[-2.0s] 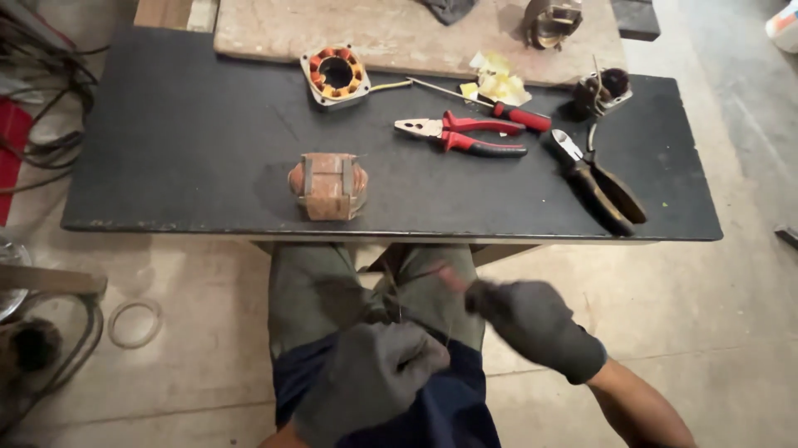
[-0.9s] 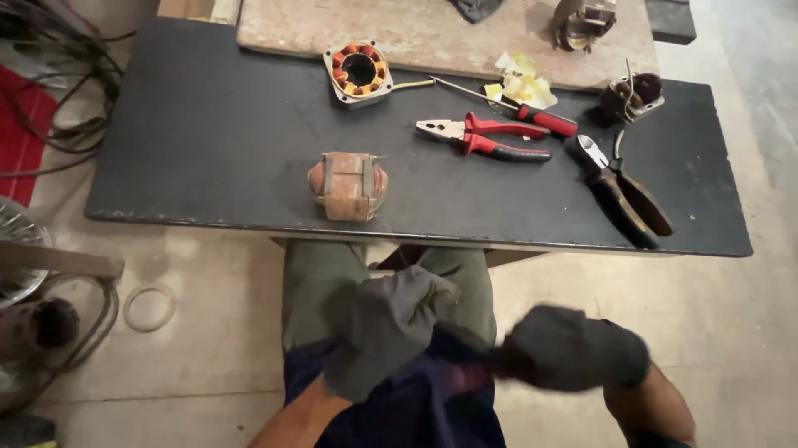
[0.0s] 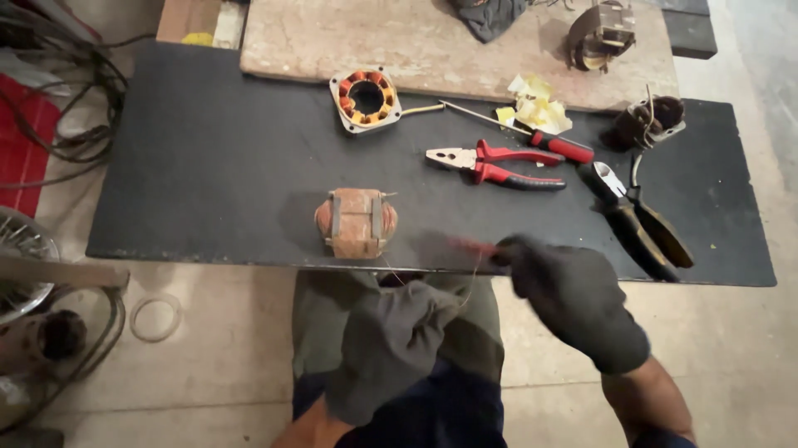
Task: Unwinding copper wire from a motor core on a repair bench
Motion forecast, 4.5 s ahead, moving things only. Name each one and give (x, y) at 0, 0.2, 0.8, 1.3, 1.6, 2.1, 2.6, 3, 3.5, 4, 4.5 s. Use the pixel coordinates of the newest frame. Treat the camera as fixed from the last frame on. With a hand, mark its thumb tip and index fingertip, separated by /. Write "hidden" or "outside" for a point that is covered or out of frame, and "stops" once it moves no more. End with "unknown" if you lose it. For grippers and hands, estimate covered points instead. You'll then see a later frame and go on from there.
copper wire bundle: (480, 250) (501, 257) (495, 321) (508, 316) (520, 219) (463, 205) (505, 209) stops
left hand: (435, 312)/(447, 306) (435, 305)/(449, 300) (489, 341)/(466, 251) (511, 324)/(507, 291) (508, 311)/(485, 233) (375, 301)/(372, 270) (298, 264)/(291, 244) (323, 234)/(304, 206) (320, 222)/(317, 204) (321, 229)/(325, 220) (293, 202)/(305, 194)
right hand: (518, 264)/(511, 257) (540, 262)/(515, 263) (538, 313)/(529, 337) (519, 340)/(508, 271) (531, 240)/(526, 213) (471, 238)/(468, 192) (401, 272)/(391, 243) (387, 249)/(387, 236) (396, 232)/(385, 205) (391, 242)/(396, 189) (387, 235)/(386, 215)

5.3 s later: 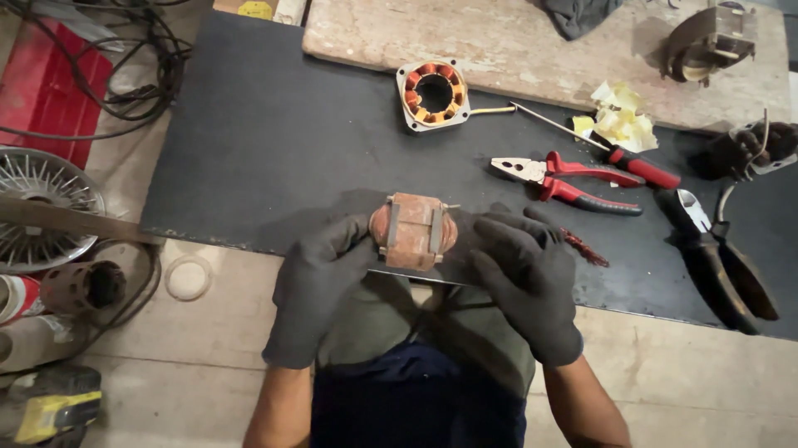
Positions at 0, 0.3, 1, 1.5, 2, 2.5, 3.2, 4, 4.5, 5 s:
left hand: (368, 239)/(380, 225) (366, 239)/(379, 217) (353, 216)/(370, 205) (367, 226)/(373, 209) (359, 225)/(375, 218) (369, 226)/(372, 206) (357, 222)/(376, 220) (373, 234)/(379, 223) (353, 217)/(367, 210) (362, 230)/(374, 207)
right hand: (465, 259)/(469, 225) (452, 264)/(463, 208) (446, 262)/(449, 249) (450, 245)/(459, 226) (449, 259)/(445, 253) (448, 262)/(441, 251) (450, 260)/(446, 246) (480, 246)/(477, 227) (465, 256)/(455, 240) (481, 251)/(478, 229)

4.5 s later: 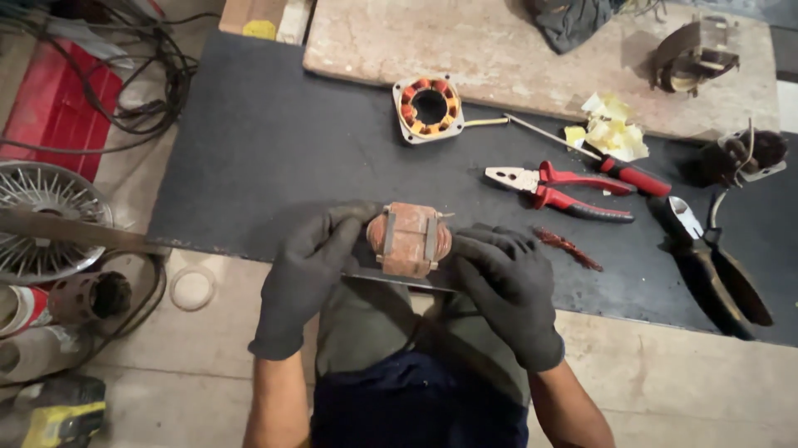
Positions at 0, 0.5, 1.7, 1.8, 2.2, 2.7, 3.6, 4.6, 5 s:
left hand: (346, 220)/(360, 214) (354, 232)/(366, 210) (356, 229)/(365, 206) (364, 237)/(369, 209) (344, 218)/(350, 204) (343, 217)/(353, 204) (357, 233)/(364, 205) (378, 255)/(377, 204) (346, 232)/(361, 200)
right hand: (455, 256)/(444, 240) (471, 251)/(466, 229) (455, 256)/(440, 247) (453, 256)/(435, 244) (449, 261)/(437, 241) (443, 277)/(430, 270) (465, 258)/(463, 225) (424, 295)/(415, 268) (465, 259)/(463, 252)

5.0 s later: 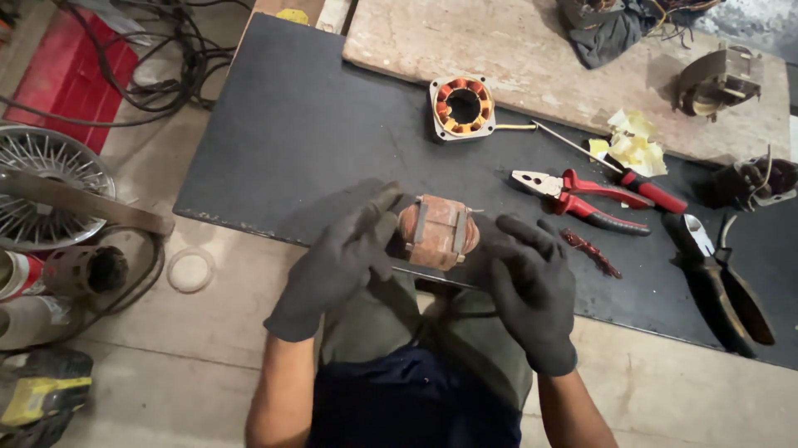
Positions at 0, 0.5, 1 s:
left hand: (382, 219)/(395, 192) (407, 222)/(407, 196) (388, 230)/(382, 199)
right hand: (489, 259)/(489, 251) (511, 259)/(509, 247) (505, 259)/(502, 250)

